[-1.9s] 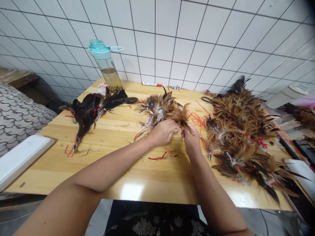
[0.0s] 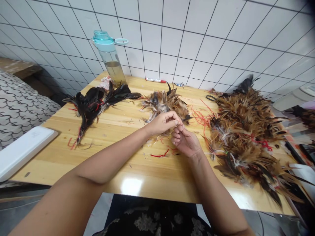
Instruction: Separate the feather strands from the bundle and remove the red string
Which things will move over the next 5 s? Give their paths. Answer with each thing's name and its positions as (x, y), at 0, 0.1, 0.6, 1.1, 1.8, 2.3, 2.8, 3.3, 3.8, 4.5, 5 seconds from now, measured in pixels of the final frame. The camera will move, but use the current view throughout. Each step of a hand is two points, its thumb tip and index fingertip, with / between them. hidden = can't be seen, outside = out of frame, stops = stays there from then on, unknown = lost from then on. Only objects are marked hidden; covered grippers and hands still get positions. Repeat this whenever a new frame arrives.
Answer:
small brown feather bunch: (173, 130) (173, 130) (173, 128) (173, 128) (179, 125) (171, 130) (171, 131) (171, 129) (172, 130) (180, 124) (184, 125)
left hand: (180, 122)/(179, 124) (180, 122)/(178, 123) (179, 124)/(181, 124) (178, 124)/(183, 130) (177, 123)/(180, 123) (178, 122)/(180, 123) (179, 125)/(178, 124) (178, 123)/(176, 123) (176, 127)/(175, 124) (176, 123)/(183, 122) (178, 123)/(181, 121)
right hand: (179, 125)/(182, 130) (178, 126)/(181, 130) (178, 129)/(183, 135) (176, 131)/(182, 136) (177, 125)/(179, 134) (178, 124)/(180, 134) (178, 125)/(181, 134) (176, 126)/(180, 134) (177, 124)/(180, 134) (175, 125)/(180, 133) (176, 123)/(177, 133)

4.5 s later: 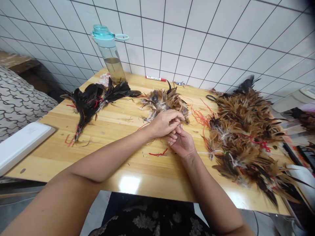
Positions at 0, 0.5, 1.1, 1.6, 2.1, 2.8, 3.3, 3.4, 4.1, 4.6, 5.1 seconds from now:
small brown feather bunch: (179, 123) (184, 124) (177, 127) (177, 129) (177, 129) (180, 129) (181, 128) (180, 129) (177, 133) stops
left hand: (175, 122)/(183, 121) (178, 122)/(181, 120) (174, 123)/(177, 122) (177, 126)/(179, 126) (177, 126)/(178, 125) (176, 125)/(176, 127) (179, 124)/(176, 125) (179, 123)/(176, 124) (182, 125)/(177, 124) stops
right hand: (175, 124)/(179, 132) (176, 122)/(176, 132) (183, 124)/(183, 125) (177, 128)/(177, 127) (178, 128)/(178, 128) (184, 126)/(185, 126) (186, 125)/(186, 125) (184, 126)/(185, 126) (181, 129)/(181, 129) (181, 130)/(179, 131) (182, 129)/(178, 132)

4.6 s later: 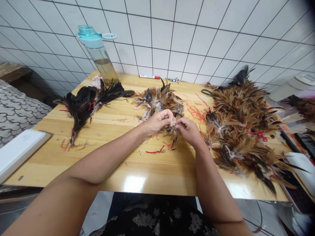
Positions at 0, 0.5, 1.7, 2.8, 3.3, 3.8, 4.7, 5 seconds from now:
small brown feather bunch: (173, 130) (173, 130) (171, 125) (183, 112) (185, 113) (184, 117) (258, 145) (251, 155)
left hand: (175, 121)/(171, 120) (176, 121)/(172, 122) (172, 113)/(168, 115) (180, 124)/(176, 119) (177, 122)/(176, 119) (178, 122)/(172, 125) (177, 126)/(178, 125) (174, 126)/(176, 125)
right hand: (177, 126)/(174, 127) (177, 124)/(174, 128) (184, 120)/(181, 124) (177, 120)/(176, 125) (182, 117)/(184, 119) unknown

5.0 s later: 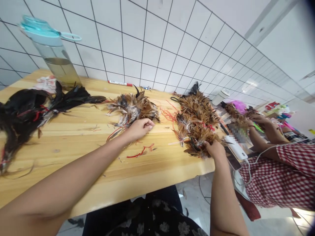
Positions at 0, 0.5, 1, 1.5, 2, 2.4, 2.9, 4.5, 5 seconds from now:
left hand: (153, 127)/(154, 126) (135, 107)/(138, 106) (141, 124)/(139, 123) (138, 120)/(139, 122) (182, 144)/(186, 140) (207, 153)/(208, 154) (210, 144)/(213, 145) (212, 142)/(210, 139) (218, 138)/(221, 135)
right hand: (206, 140)/(211, 144) (191, 128)/(194, 129) (148, 119)/(146, 120) (153, 119)/(151, 120) (150, 123)/(148, 124) (151, 126)/(148, 125) (149, 126)/(148, 125) unknown

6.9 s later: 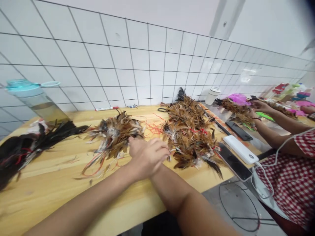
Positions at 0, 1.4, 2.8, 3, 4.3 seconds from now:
left hand: (165, 155)/(168, 156) (105, 144)/(109, 145) (106, 140)/(103, 145) (102, 141)/(100, 136) (119, 149)/(120, 146)
right hand: (136, 141)/(135, 146) (123, 144)/(120, 138) (125, 137)/(126, 141) (128, 135)/(128, 139) (123, 139)/(125, 142)

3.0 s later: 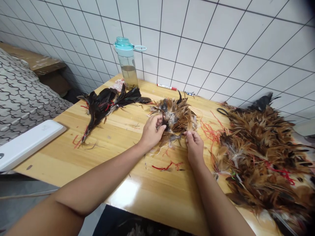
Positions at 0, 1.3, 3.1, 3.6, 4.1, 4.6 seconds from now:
small brown feather bunch with gray down: (182, 128) (183, 128) (182, 128) (176, 133) stops
left hand: (164, 125)/(164, 119) (173, 139)/(174, 136) (170, 130)/(171, 129) (174, 135)/(171, 138) (174, 131)/(170, 132) (174, 136)/(174, 135)
right hand: (189, 131)/(184, 133) (183, 133)/(181, 136) unknown

